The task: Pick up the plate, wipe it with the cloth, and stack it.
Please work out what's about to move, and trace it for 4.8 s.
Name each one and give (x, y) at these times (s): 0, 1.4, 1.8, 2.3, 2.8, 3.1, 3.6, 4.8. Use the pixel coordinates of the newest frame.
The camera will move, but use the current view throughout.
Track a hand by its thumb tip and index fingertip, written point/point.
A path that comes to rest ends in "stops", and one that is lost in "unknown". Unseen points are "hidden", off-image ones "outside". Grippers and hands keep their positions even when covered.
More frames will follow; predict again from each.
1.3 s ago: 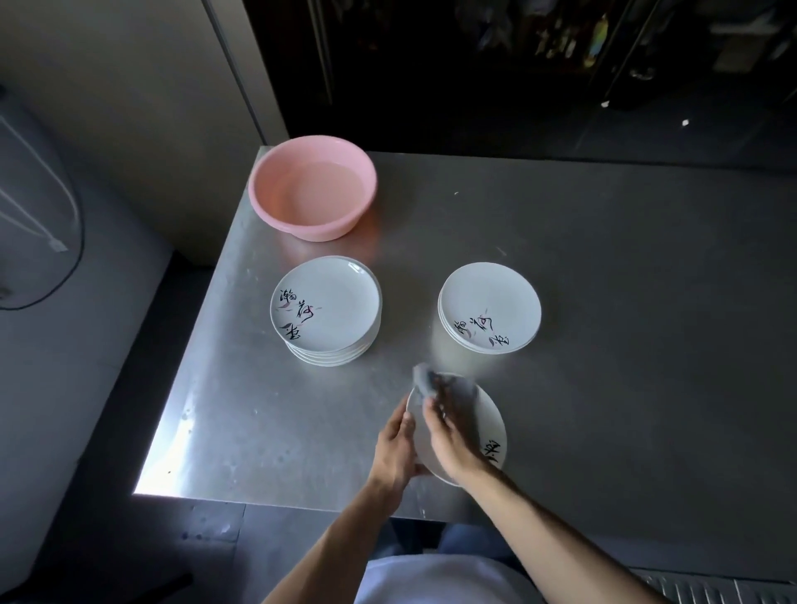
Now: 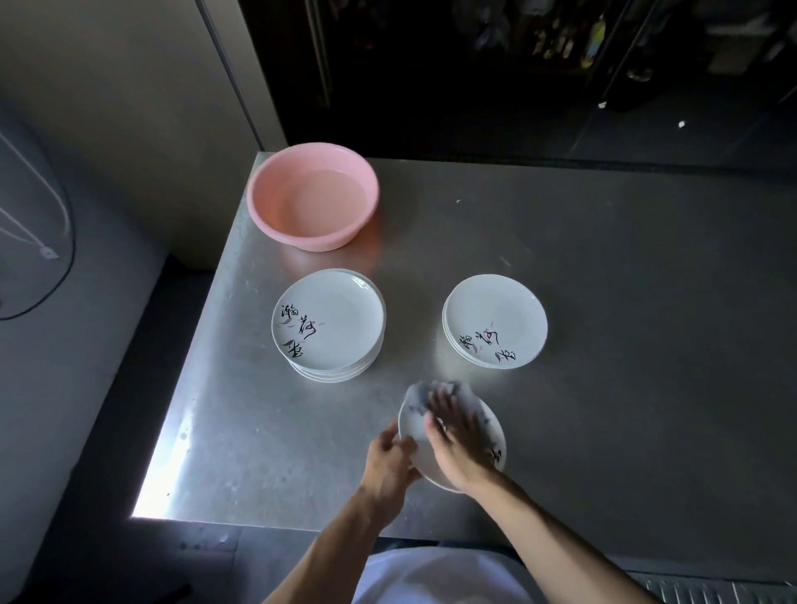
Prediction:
white plate with calligraphy: (452, 436) (453, 454) (451, 456) (439, 434) (446, 449) (442, 440) (439, 441) (466, 423)
gray cloth: (445, 405) (413, 420) (411, 423) (455, 410) (408, 418) (437, 404) (408, 407) (488, 386)
left hand: (417, 447)/(426, 424) (424, 456)/(431, 441) (420, 451)/(418, 435) (414, 450)/(416, 436) (415, 451)/(424, 441) (419, 438)/(413, 437) (417, 449)/(422, 433) (410, 411)/(415, 403)
right hand: (428, 415)/(430, 389) (417, 432)/(410, 403) (409, 432)/(404, 404) (437, 414)/(450, 392) (409, 434)/(401, 402) (420, 412)/(416, 389) (411, 423)/(405, 398) (462, 398)/(474, 403)

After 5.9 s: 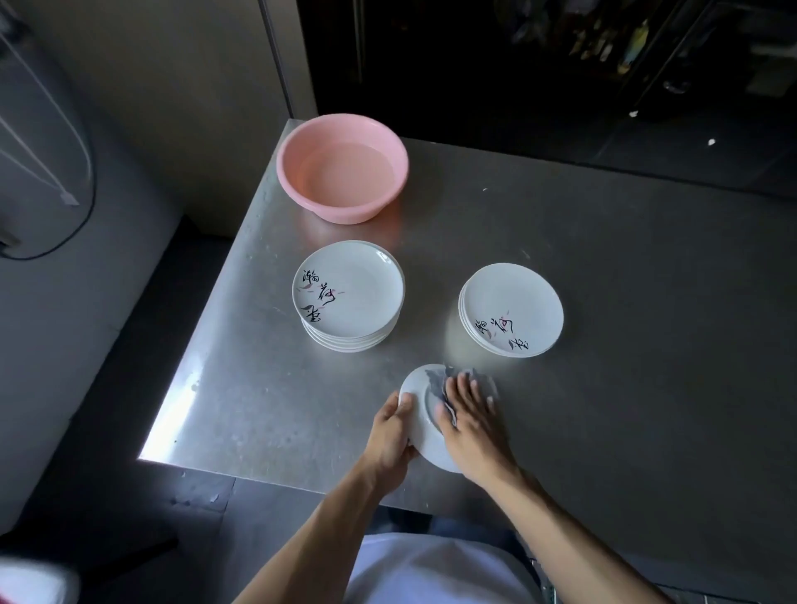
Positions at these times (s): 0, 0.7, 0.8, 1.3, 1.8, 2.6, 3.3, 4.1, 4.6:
white plate with calligraphy: (450, 418) (446, 418) (446, 423) (446, 412) (440, 432) (438, 431) (442, 426) stops
gray cloth: (458, 390) (415, 383) (438, 371) (475, 375) (439, 373) (433, 377) (459, 382) (460, 379) (424, 376)
left hand: (411, 393)/(429, 394) (432, 418)/(448, 411) (433, 413)/(443, 399) (430, 421)/(431, 402) (421, 410)/(433, 399) stops
right hand: (440, 402)/(448, 374) (414, 402)/(397, 380) (435, 384)/(418, 368) (471, 372)/(461, 361) (433, 384)/(431, 363) (428, 397)/(421, 377) (459, 381)/(451, 367) (458, 379)/(452, 362) (426, 391)/(410, 368)

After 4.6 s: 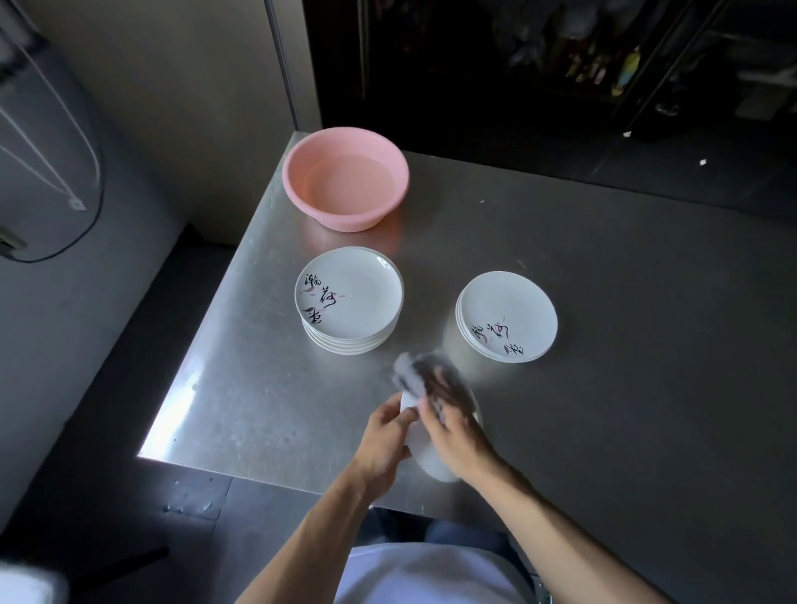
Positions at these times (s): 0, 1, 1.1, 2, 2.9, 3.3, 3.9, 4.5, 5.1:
white plate with calligraphy: (441, 423) (432, 432) (427, 421) (444, 412) (475, 361) (498, 313) (510, 310) stops
gray cloth: (421, 376) (446, 387) (461, 396) (507, 381) (464, 360) (506, 382) (518, 408) (514, 399) (453, 379)
left hand: (421, 411)/(432, 402) (409, 413)/(421, 406) (399, 408)/(408, 398) (387, 400)/(405, 404) (414, 355)/(431, 357) (451, 298)/(455, 302) (460, 296)/(464, 310) (481, 313)/(471, 335) (444, 365)/(441, 352)
right hand: (423, 391)/(408, 368) (441, 400)/(445, 375) (448, 408)/(445, 387) (509, 382)/(495, 383) (448, 387)/(436, 363) (516, 403)/(501, 387) (530, 411)/(517, 404) (536, 358)/(513, 360) (492, 326)/(423, 342)

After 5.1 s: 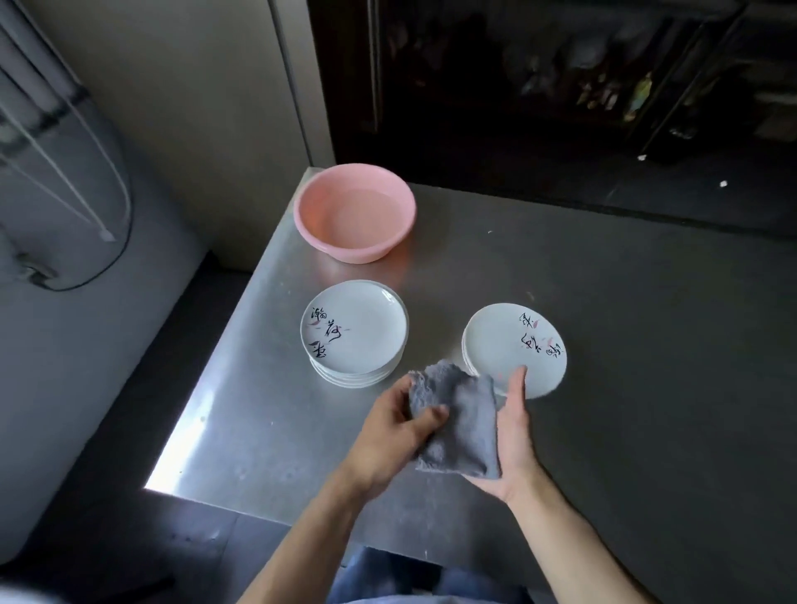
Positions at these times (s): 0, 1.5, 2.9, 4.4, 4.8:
white plate with calligraphy: (354, 328) (428, 362) (471, 462) (455, 475) (455, 470)
gray cloth: (456, 420) (505, 336) (452, 440) (473, 437) (463, 434)
left hand: (445, 407)/(443, 393) (372, 347)/(379, 330) (427, 445)/(438, 424) (416, 471)/(426, 444) (421, 480)/(422, 467)
right hand: (494, 367)/(426, 381) (498, 331)/(482, 337) (435, 453)/(443, 421) (458, 441)/(478, 422) (442, 444)/(456, 427)

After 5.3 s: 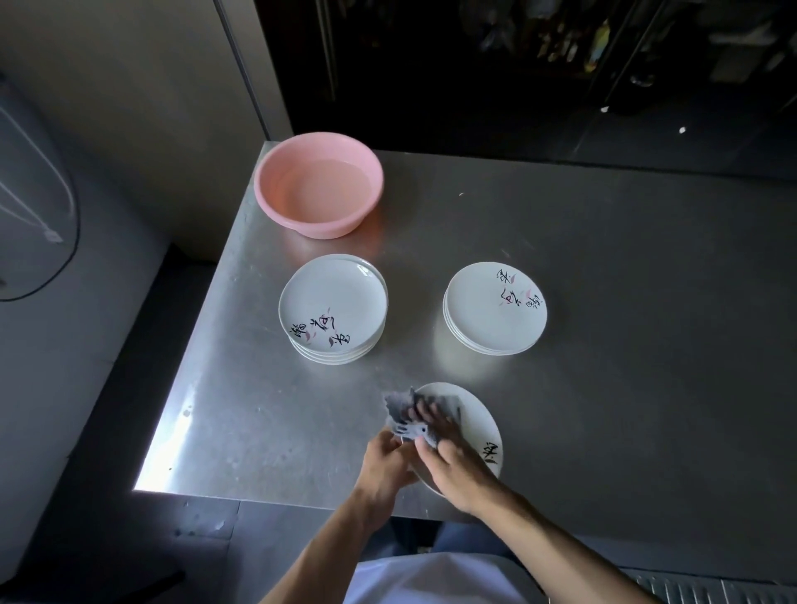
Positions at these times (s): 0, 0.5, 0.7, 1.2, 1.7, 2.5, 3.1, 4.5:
white plate with calligraphy: (453, 441) (449, 435) (452, 434) (444, 428) (447, 430) (446, 434) (438, 438) (437, 406)
gray cloth: (418, 415) (446, 404) (426, 405) (413, 399) (451, 398) (449, 400) (416, 399) (490, 375)
left hand: (423, 453)/(432, 434) (417, 438)/(409, 428) (425, 439)/(434, 423) (416, 422)/(415, 423) (413, 434)/(425, 415) (413, 450)/(427, 416) (414, 434)/(422, 419) (402, 398)/(395, 379)
right hand: (422, 434)/(426, 402) (438, 418)/(451, 392) (420, 422)/(418, 408) (416, 412)/(408, 398) (440, 413)/(447, 389) (440, 407)/(453, 386) (405, 413)/(401, 389) (459, 380)/(457, 379)

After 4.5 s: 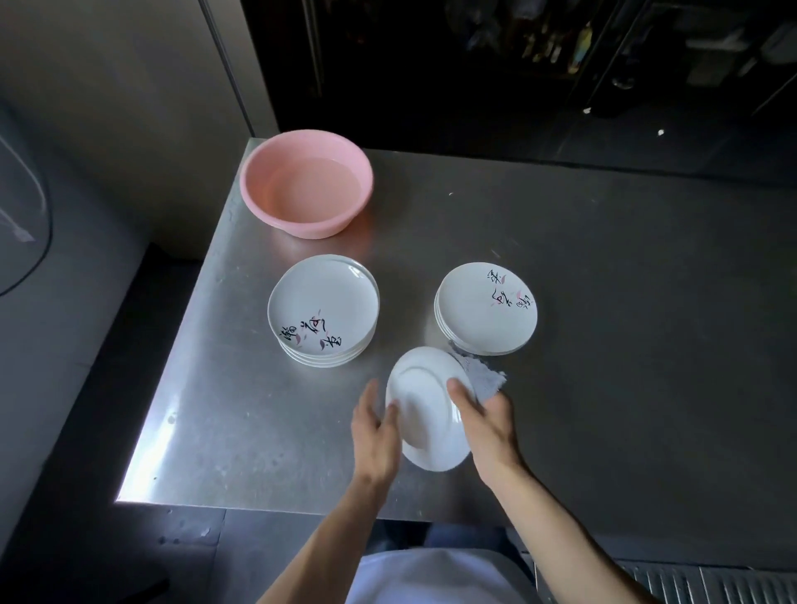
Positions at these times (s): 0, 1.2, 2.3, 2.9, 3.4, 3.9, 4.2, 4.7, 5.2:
white plate with calligraphy: (431, 408) (430, 435) (437, 439) (436, 433) (430, 441) (432, 452) (433, 442) (427, 449) (427, 446)
gray cloth: (483, 377) (445, 420) (418, 398) (393, 407) (440, 383) (457, 400) (433, 388) (443, 392) (411, 386)
left hand: (395, 401)/(387, 382) (391, 419)/(408, 414) (411, 435)/(418, 420) (406, 428)/(423, 423) (404, 436)/(418, 430) (403, 430)/(415, 426) (406, 429)/(420, 427) (403, 424)/(415, 422) (408, 420)/(419, 416)
right hand: (453, 382)/(451, 381) (439, 440)/(452, 398) (422, 417)/(420, 383) (397, 420)/(384, 397) (445, 388)/(439, 381) (443, 402)/(448, 422) (443, 405)/(444, 385) (427, 410)/(430, 388) (409, 410)/(408, 391)

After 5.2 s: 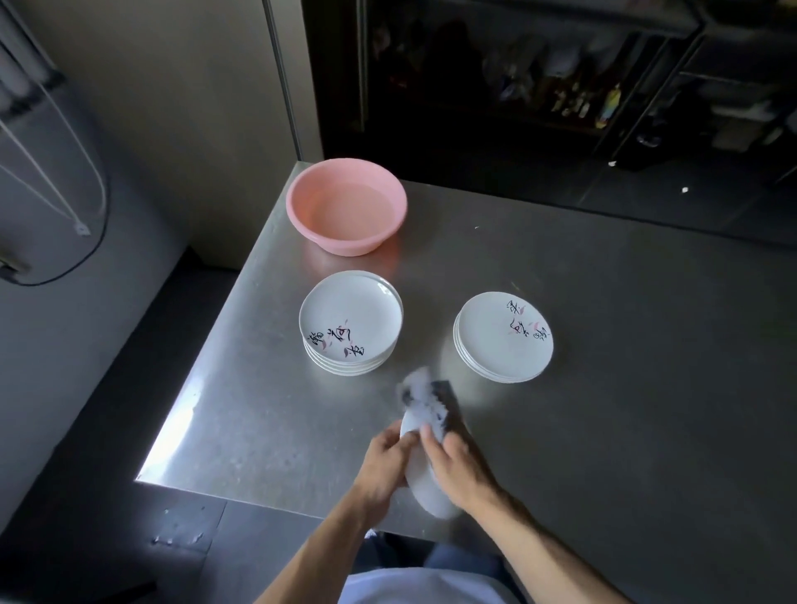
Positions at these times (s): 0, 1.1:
gray cloth: (427, 400) (455, 402)
right hand: (423, 422)/(423, 404) (448, 408)/(449, 402)

